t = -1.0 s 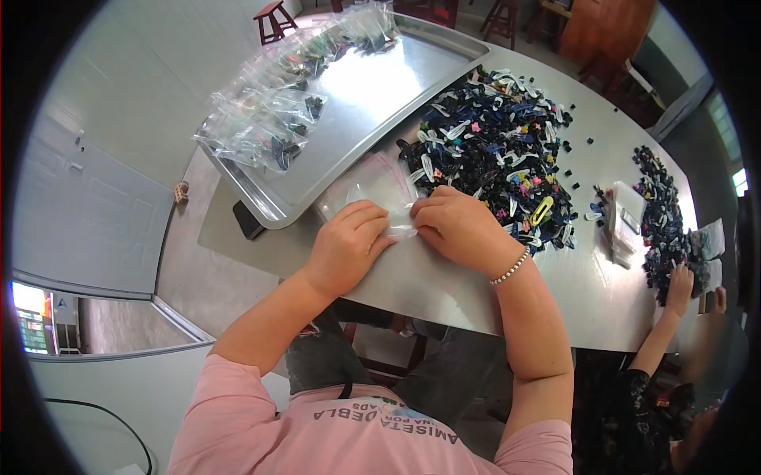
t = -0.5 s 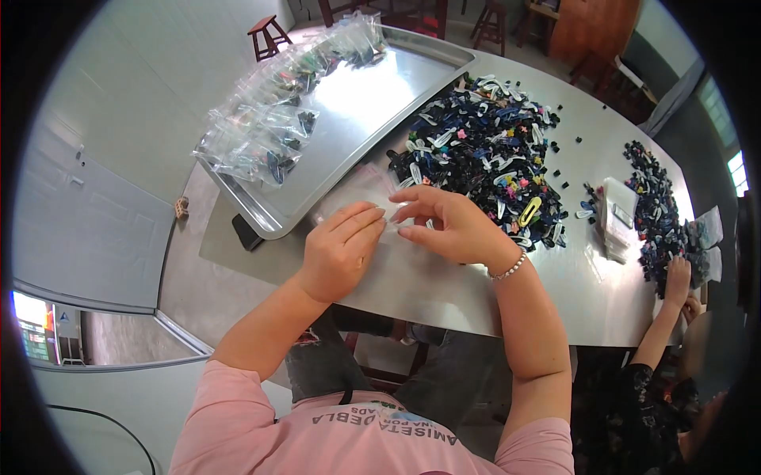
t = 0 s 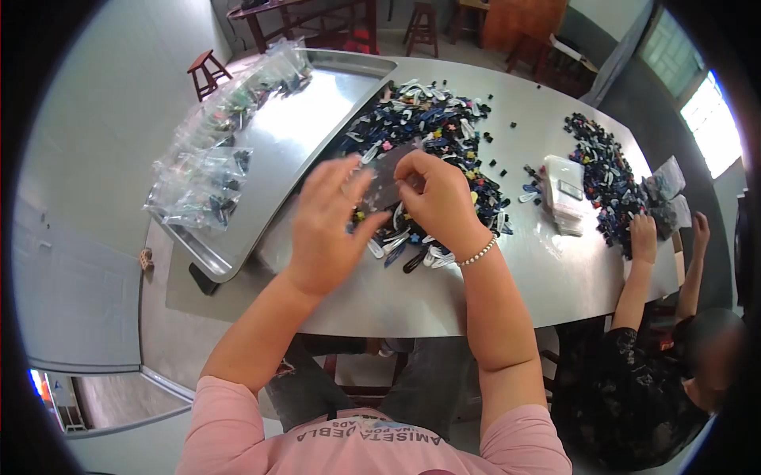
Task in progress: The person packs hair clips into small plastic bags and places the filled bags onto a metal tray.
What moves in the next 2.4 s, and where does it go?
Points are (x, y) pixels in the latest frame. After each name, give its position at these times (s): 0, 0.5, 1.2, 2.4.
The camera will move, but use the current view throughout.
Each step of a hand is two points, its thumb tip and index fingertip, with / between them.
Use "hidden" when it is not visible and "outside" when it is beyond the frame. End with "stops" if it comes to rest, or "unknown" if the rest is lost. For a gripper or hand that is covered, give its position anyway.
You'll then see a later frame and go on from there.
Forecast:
small clear plastic bag: (385, 177) (395, 165) (396, 196) (366, 186)
left hand: (378, 213)/(372, 178) (382, 204)/(386, 195) (371, 219)/(378, 192) (376, 215)/(376, 192)
right hand: (403, 185)/(400, 178) (402, 186)/(397, 156) (377, 221)/(370, 205) (484, 140)/(484, 133)

